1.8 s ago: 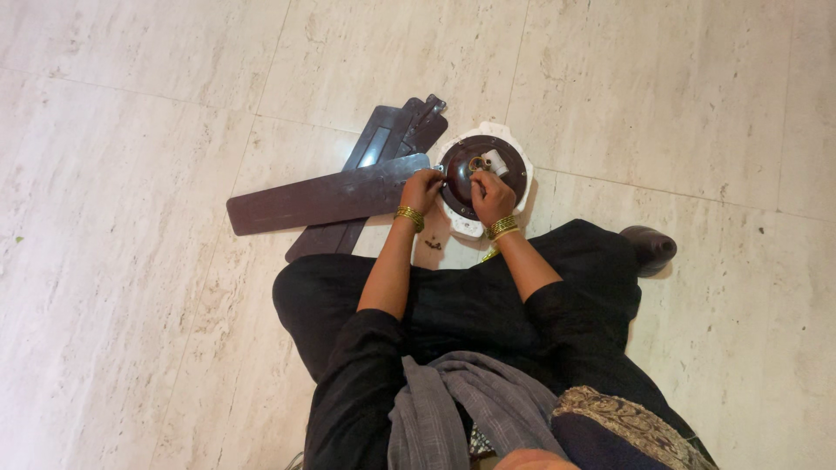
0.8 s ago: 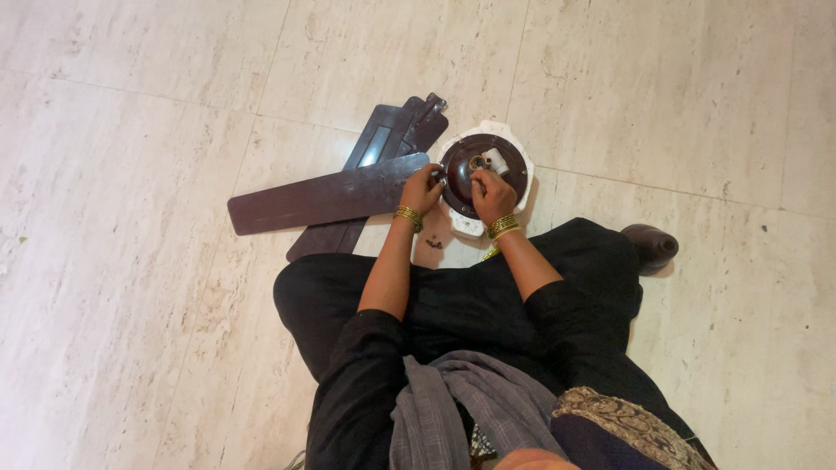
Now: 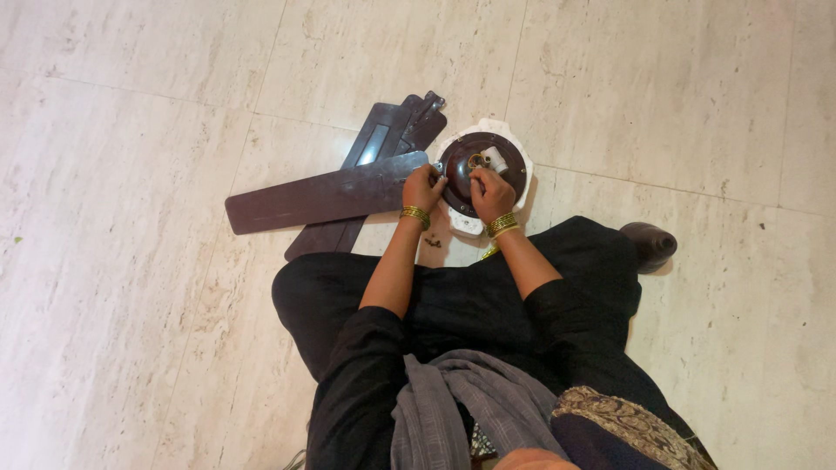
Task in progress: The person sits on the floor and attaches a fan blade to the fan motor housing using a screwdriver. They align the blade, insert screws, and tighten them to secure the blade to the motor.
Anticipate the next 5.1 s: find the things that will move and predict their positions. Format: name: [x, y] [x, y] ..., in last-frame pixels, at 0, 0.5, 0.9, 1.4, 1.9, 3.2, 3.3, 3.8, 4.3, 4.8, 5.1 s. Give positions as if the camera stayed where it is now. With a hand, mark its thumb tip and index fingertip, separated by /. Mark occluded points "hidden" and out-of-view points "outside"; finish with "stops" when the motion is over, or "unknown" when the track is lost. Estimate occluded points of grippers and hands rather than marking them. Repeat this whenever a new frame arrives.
dark brown fan blade: [329, 195] [331, 194] [331, 193] [333, 190] [342, 195] [342, 199] stops
left hand: [446, 179]/[436, 177] [442, 180]/[436, 177] [448, 180]/[433, 182] [443, 172]/[441, 168] [455, 167]/[441, 169] [451, 168]/[441, 174] [451, 169]/[440, 175] [422, 174]/[419, 176] [437, 214]/[433, 162] [423, 226]/[433, 167] [424, 225]/[434, 165]
right hand: [474, 179]/[472, 174] [473, 178]/[472, 174] [473, 179]/[472, 173] [509, 205]/[511, 196] [511, 203]/[513, 197] [502, 209]/[505, 203] [503, 209]/[505, 203] [504, 207]/[507, 204] [516, 201]/[519, 198] stops

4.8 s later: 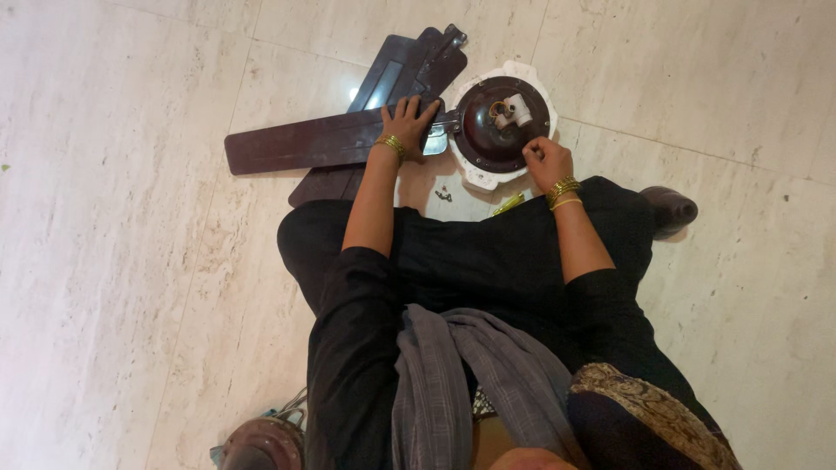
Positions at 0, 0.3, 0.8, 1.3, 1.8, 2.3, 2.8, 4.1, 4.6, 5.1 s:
dark brown fan blade: [334, 141] [334, 139] [337, 138] [333, 139] [342, 143] [356, 142] [346, 133] [344, 146] stops
small metal screw: [526, 150] [526, 149] [525, 151] [513, 151] [487, 167] hidden hidden hidden hidden hidden
left hand: [423, 168]/[438, 102] [424, 167]/[439, 99] [427, 167]/[439, 101] [423, 120]/[383, 76] [366, 155]/[384, 152] [403, 140]/[412, 136] [429, 158]/[431, 112] [408, 176]/[448, 116] [411, 167]/[448, 113] [407, 178]/[435, 106]
right hand: [525, 150]/[527, 149] [524, 150]/[527, 150] [523, 150]/[526, 149] [511, 153]/[514, 151] [486, 170]/[488, 167] [483, 129]/[483, 121] [480, 120]/[479, 117] [473, 127]/[471, 123] stops

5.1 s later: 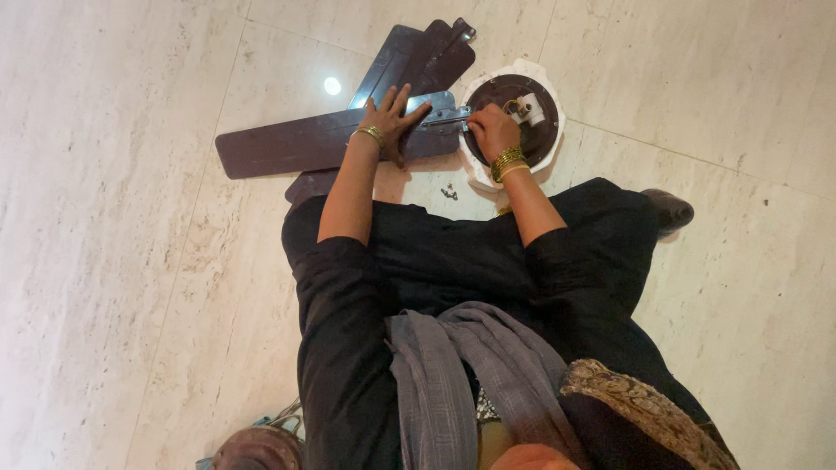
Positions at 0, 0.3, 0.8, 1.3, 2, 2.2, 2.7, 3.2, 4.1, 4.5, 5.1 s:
dark brown fan blade: [336, 140] [337, 143] [319, 128] [325, 133] [330, 134] stops
left hand: [401, 176]/[432, 103] [396, 169]/[432, 107] [390, 159]/[430, 98] stops
right hand: [469, 123]/[470, 121] [468, 123]/[470, 121] [467, 122]/[468, 116] [458, 126]/[462, 117] [455, 116]/[463, 113] [453, 118]/[465, 113] [458, 120]/[458, 117] [460, 115]/[456, 117] [456, 120]/[466, 101] [456, 117]/[465, 114] [464, 115]/[458, 115]

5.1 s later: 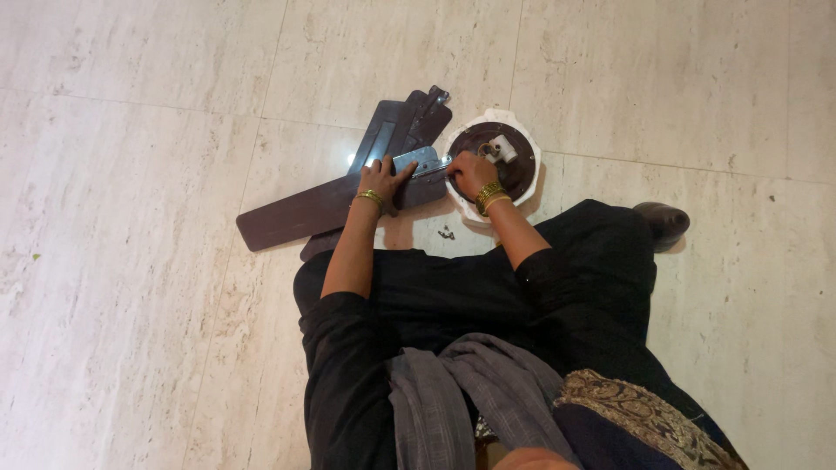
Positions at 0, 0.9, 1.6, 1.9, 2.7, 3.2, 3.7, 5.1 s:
small metal screw: hidden hidden hidden hidden [469, 197] [456, 176] hidden hidden
right hand: [454, 171]/[448, 172] [453, 175]/[450, 175] [452, 176]/[448, 164] [460, 171]/[452, 166] [474, 199]/[468, 191] [461, 175]/[455, 175] [458, 179]/[456, 179] [446, 182]/[455, 175]

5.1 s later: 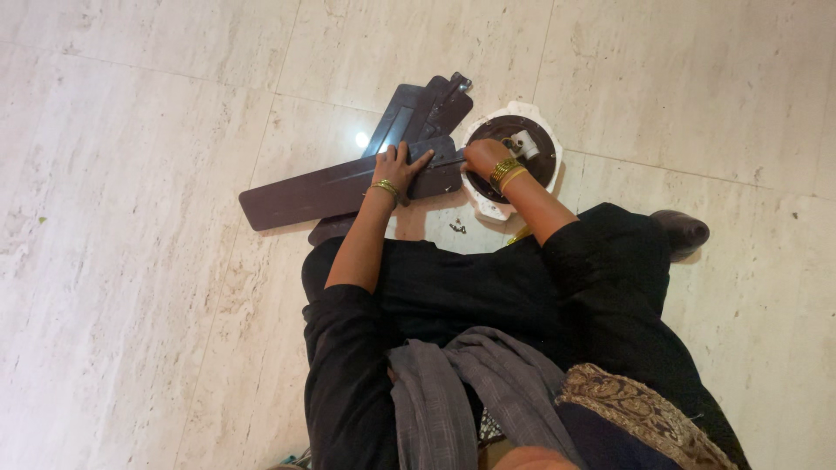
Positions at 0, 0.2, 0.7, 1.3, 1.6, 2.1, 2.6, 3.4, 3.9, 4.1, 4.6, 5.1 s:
right hand: [463, 168]/[472, 161] [459, 168]/[472, 161] [461, 166]/[469, 160] [469, 171]/[467, 167] [466, 168]/[467, 164] [466, 173]/[466, 166] [462, 168]/[468, 161] [461, 172]/[475, 163] [462, 168]/[473, 159] [464, 168]/[474, 160] [472, 166]/[471, 164] [476, 227]/[475, 227]

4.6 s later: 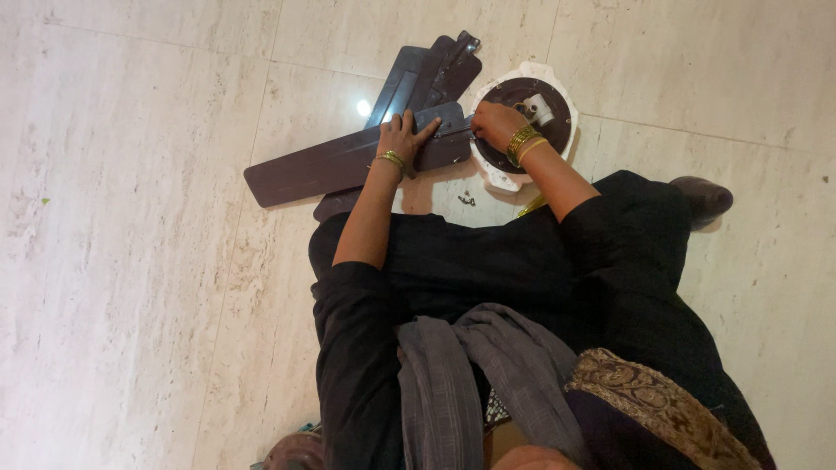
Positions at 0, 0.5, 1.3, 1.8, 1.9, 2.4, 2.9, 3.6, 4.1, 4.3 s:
small metal screw: hidden hidden hidden hidden hidden hidden hidden [458, 183] [494, 133] [490, 132]
left hand: [411, 181]/[440, 117] [413, 185]/[440, 122] [416, 182]/[441, 121] [419, 182]/[440, 120] [419, 180]/[441, 119] [418, 183]/[439, 119] [379, 137]/[343, 134] [374, 168]/[381, 165] [376, 161]/[380, 161] [378, 160]/[381, 154]
right hand: [477, 135]/[476, 133] [481, 199]/[480, 199] [461, 173]/[458, 172] [462, 199]/[464, 202] [460, 209]/[465, 205] [463, 203]/[464, 206] [456, 198]/[456, 199] [465, 185]/[459, 180] [498, 134]/[493, 128] [492, 131]/[489, 132]

